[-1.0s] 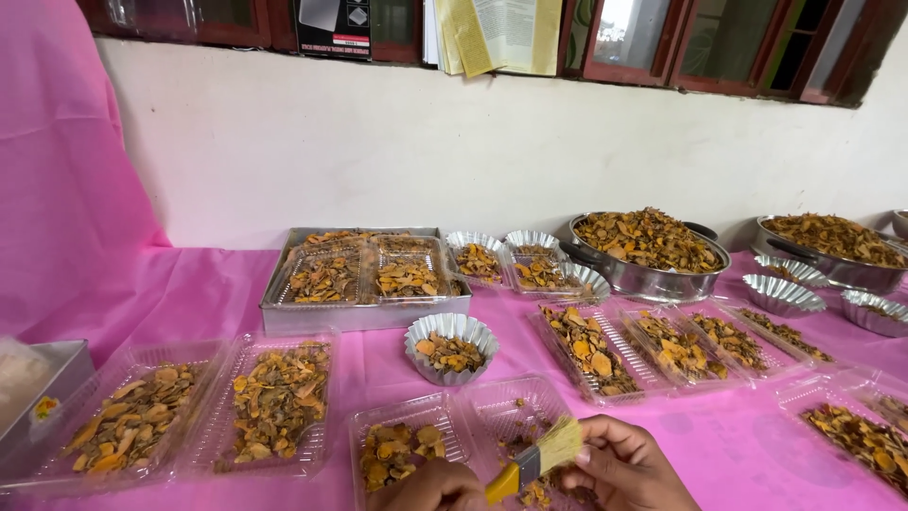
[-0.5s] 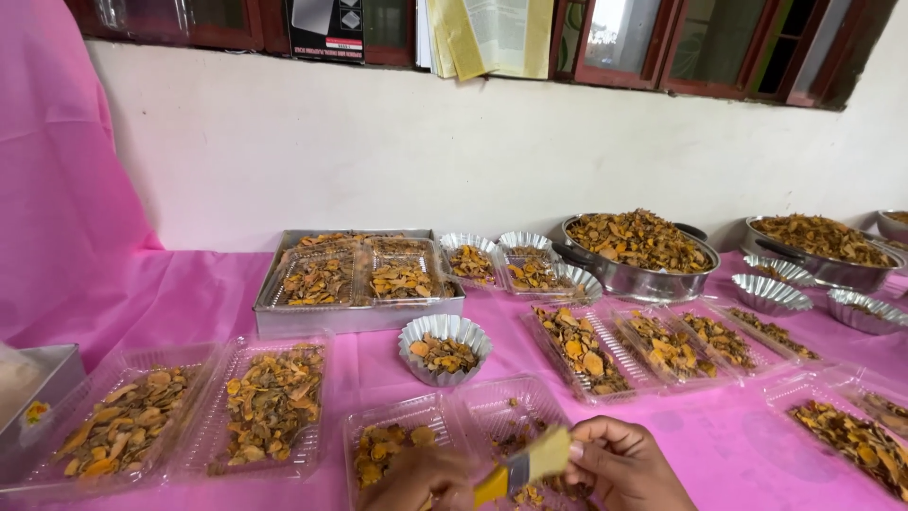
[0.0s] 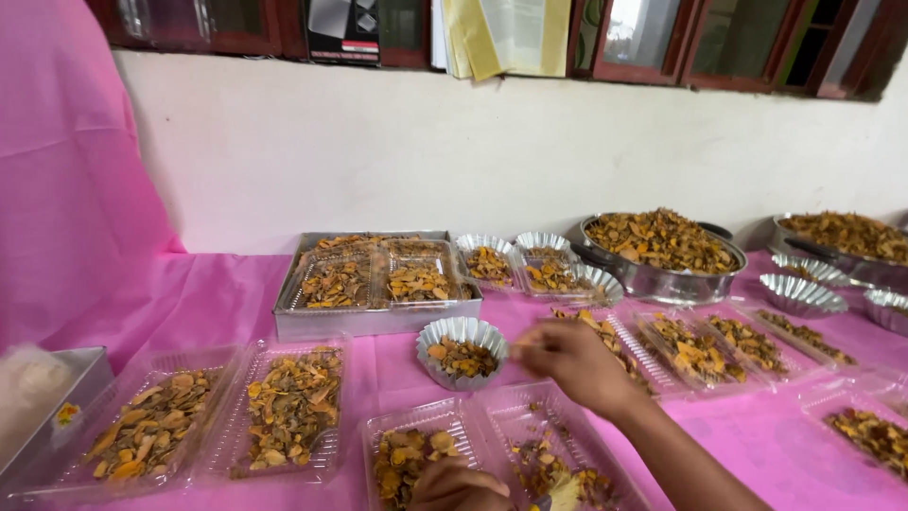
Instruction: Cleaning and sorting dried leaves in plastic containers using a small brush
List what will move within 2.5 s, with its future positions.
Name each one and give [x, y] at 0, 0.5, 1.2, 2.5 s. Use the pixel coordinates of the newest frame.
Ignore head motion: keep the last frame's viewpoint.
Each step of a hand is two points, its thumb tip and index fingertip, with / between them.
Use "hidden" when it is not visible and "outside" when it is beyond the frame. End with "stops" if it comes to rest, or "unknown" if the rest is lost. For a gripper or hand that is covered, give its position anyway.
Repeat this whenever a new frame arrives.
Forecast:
small yellow-handled brush: [546, 502] [515, 489] [539, 479] [520, 496]
left hand: [513, 505]/outside [493, 487]/outside [489, 496]/outside [498, 491]/outside
right hand: [521, 358]/[533, 376] [609, 489]/[576, 470] [582, 470]/[576, 472] [598, 447]/[576, 445]

